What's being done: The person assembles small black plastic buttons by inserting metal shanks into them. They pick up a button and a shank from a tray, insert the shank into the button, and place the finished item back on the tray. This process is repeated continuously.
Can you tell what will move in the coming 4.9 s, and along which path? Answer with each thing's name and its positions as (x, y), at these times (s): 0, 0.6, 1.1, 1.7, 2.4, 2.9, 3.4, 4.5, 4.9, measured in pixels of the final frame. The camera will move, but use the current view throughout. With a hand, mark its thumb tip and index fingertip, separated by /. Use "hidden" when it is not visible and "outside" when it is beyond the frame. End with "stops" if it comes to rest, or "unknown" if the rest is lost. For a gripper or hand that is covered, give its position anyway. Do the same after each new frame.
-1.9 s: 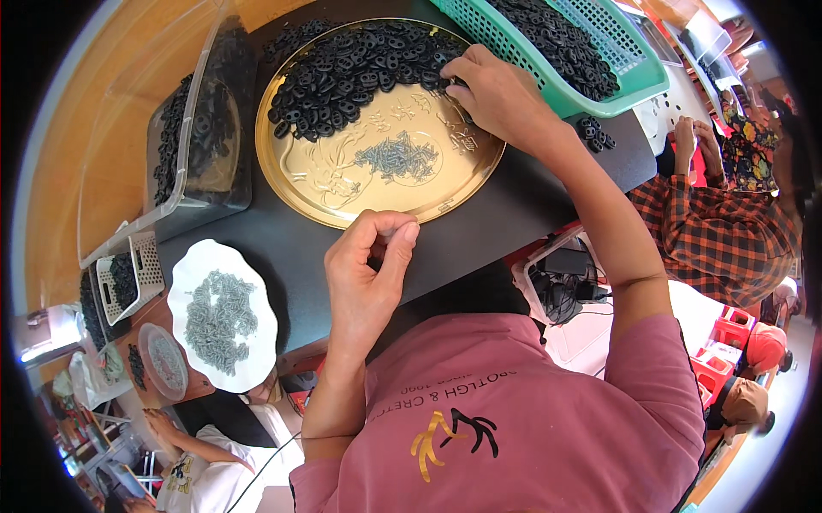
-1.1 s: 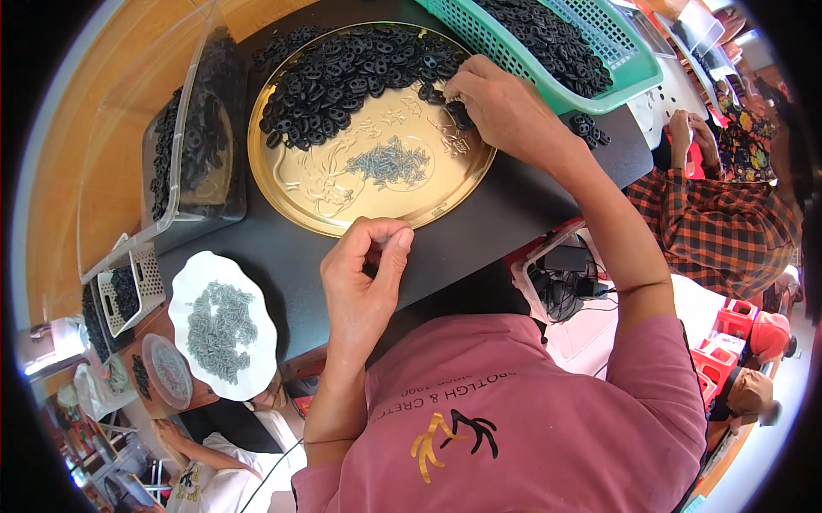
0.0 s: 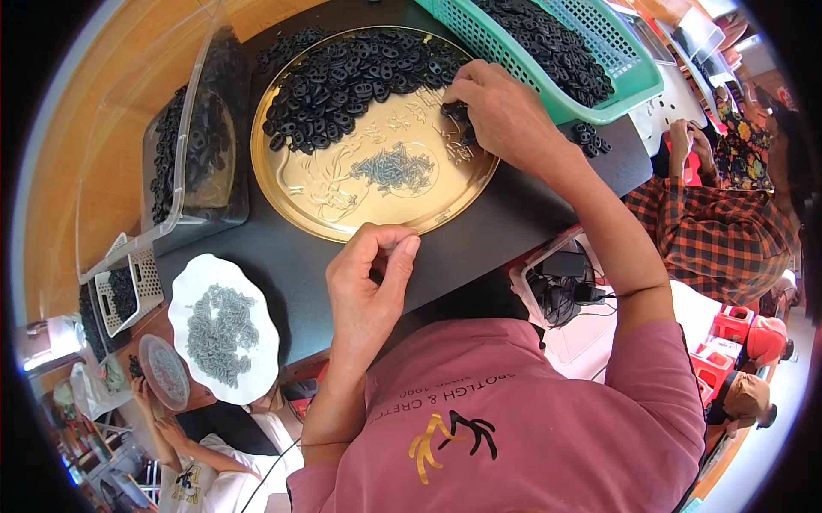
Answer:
right hand: (474, 107)/(450, 88) (446, 87)/(438, 77) (435, 77)/(441, 77) (448, 85)/(445, 80) (491, 122)/(488, 116) (492, 120)/(471, 98) (522, 157)/(502, 134) (441, 100)/(439, 84) (420, 91)/(431, 88)

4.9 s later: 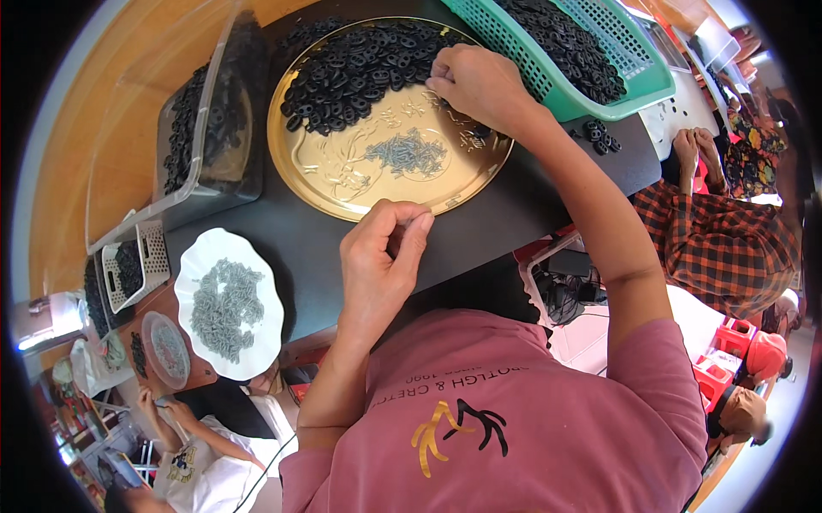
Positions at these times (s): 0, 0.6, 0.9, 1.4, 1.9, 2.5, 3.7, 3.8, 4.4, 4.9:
black oval plastic button: hidden hidden (440, 74) (426, 138) (431, 198) (429, 226) (389, 241) stops
left hand: (426, 220)/(422, 218) (429, 219)/(425, 218) (432, 222)/(429, 221) (410, 199)/(410, 189) (424, 205)/(423, 197) (421, 237)/(417, 222) (386, 251)/(380, 238) stops
right hand: (436, 81)/(447, 78) (437, 78)/(448, 70) (445, 77)/(450, 72) (439, 140)/(436, 143) (440, 203)/(443, 203) (445, 233)/(443, 225) (408, 181)/(407, 173) (399, 176)/(398, 167) (382, 165)/(385, 154) (371, 145)/(380, 138)

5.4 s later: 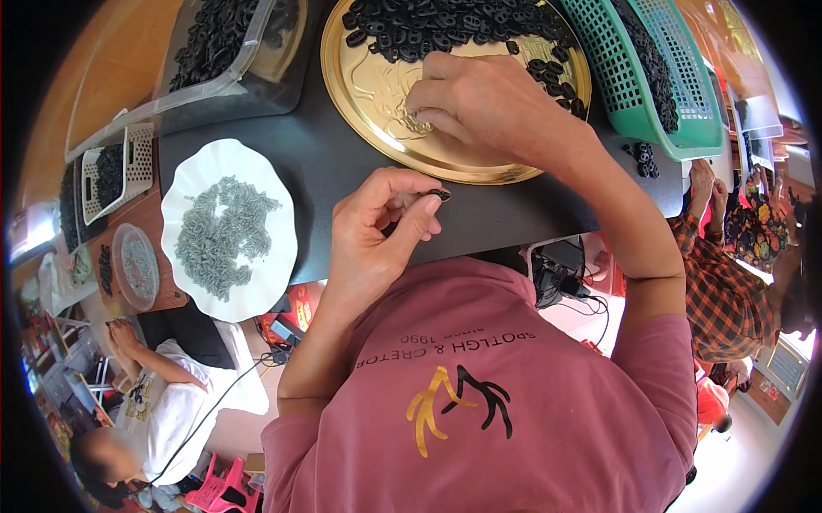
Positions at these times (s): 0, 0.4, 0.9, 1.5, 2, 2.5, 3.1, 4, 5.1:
black oval plastic button: (438, 194) (438, 194) (410, 181) (436, 112) (438, 104) (445, 103) (443, 99) hidden (456, 101)
small metal shank: hidden hidden hidden hidden (445, 98) (448, 96) (449, 95) hidden (469, 98)
right hand: (434, 112)/(432, 105) (428, 113)/(432, 103) (427, 105)/(432, 91) (454, 108)/(429, 69) (464, 107)/(452, 60) (461, 89)/(448, 52) (463, 101)/(449, 64) (465, 101)/(463, 85) (485, 90)/(477, 88)

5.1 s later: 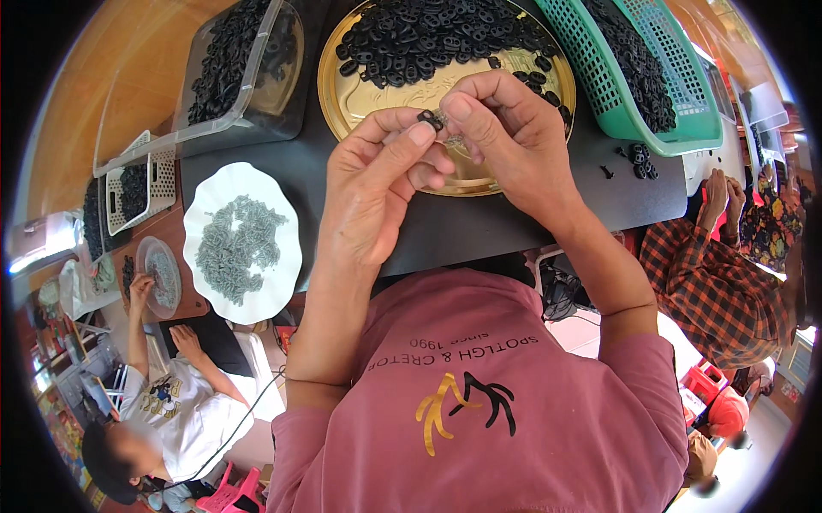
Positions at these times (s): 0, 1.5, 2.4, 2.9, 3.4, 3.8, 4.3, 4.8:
black oval plastic button: (429, 121) (428, 123) (433, 132) (438, 140) (445, 174) (448, 178) (441, 170) (459, 154)
black oval plastic button: hidden hidden hidden hidden (527, 77) (527, 77) (503, 88) (496, 111)
small metal shank: (439, 117) (434, 120) (434, 131) (438, 138) hidden hidden hidden hidden
left hand: (419, 125)/(424, 114) (425, 130)/(421, 118) (427, 137)/(427, 131) (432, 147)/(433, 141) (444, 182)/(443, 179) (442, 181)/(443, 176) (434, 170)/(433, 168) (449, 156)/(449, 144)
right hand: (451, 108)/(448, 106) (438, 112)/(445, 113) (439, 124)/(450, 122) (454, 139)/(460, 131) (455, 180)/(470, 179) (519, 108)/(518, 98) (506, 99)/(504, 87) (501, 114)/(488, 102)

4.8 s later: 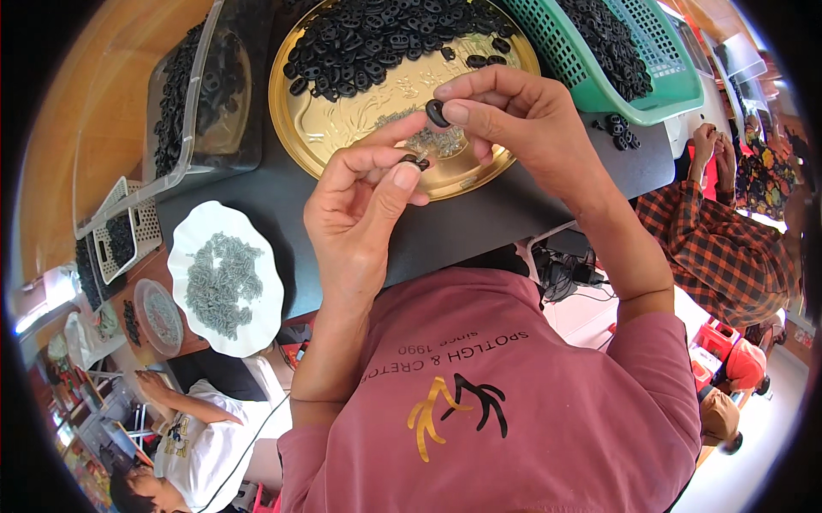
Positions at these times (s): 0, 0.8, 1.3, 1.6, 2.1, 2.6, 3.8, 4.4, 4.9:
black oval plastic button: (415, 162) (423, 162) (413, 153) (415, 150) (417, 151) (417, 151) (411, 154) (424, 178) (423, 179)
black oval plastic button: (438, 113) (445, 126) (436, 138) (432, 133) (423, 133) (419, 140) (407, 154) (421, 179) (423, 182)
left hand: (404, 166)/(403, 152) (417, 168)/(413, 152) (403, 161)/(403, 144) (403, 161)/(403, 148) (404, 157)/(408, 148) (408, 156)/(408, 148) (405, 158)/(404, 152) (427, 191)/(411, 148) (430, 194)/(413, 155)
right hand: (455, 110)/(440, 98) (445, 133)/(437, 115) (445, 138)/(436, 121) (454, 128)/(440, 121) (448, 130)/(442, 121) (443, 140)/(443, 129) (436, 152)/(433, 141) (441, 163)/(437, 157) (434, 156)/(436, 180)

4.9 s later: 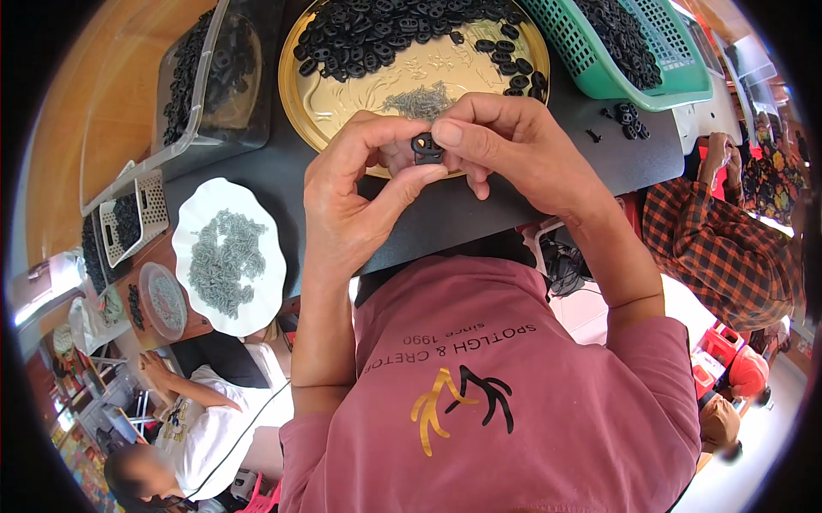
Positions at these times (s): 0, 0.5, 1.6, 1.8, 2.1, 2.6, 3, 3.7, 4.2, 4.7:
black oval plastic button: (429, 154) (424, 164) (417, 164) (449, 145) outside hidden hidden hidden hidden hidden
black oval plastic button: (426, 145) (421, 159) (417, 159) (448, 138) outside hidden hidden hidden hidden hidden
black oval plastic button: (456, 37) (456, 37) (456, 37) (456, 37) (456, 37) (456, 37) (461, 35) (427, 184) (401, 197) (406, 196)
left hand: (436, 169)/(420, 130) (441, 179)/(422, 144) (437, 178)/(417, 140) (445, 185)/(429, 136) (441, 188)/(443, 153) (454, 190)/(457, 171) (454, 185)/(456, 167) (418, 193)/(419, 177) (391, 199)/(389, 189) (396, 201)/(392, 190)
right hand: (440, 129)/(442, 156) (434, 146)/(445, 172) (439, 144)/(437, 175) (479, 123)/(469, 139) (689, 18)/(685, 6) (477, 48)/(480, 44) (462, 41)/(472, 37) (447, 191)/(445, 175) (465, 146)/(459, 135) (442, 148)/(434, 135)

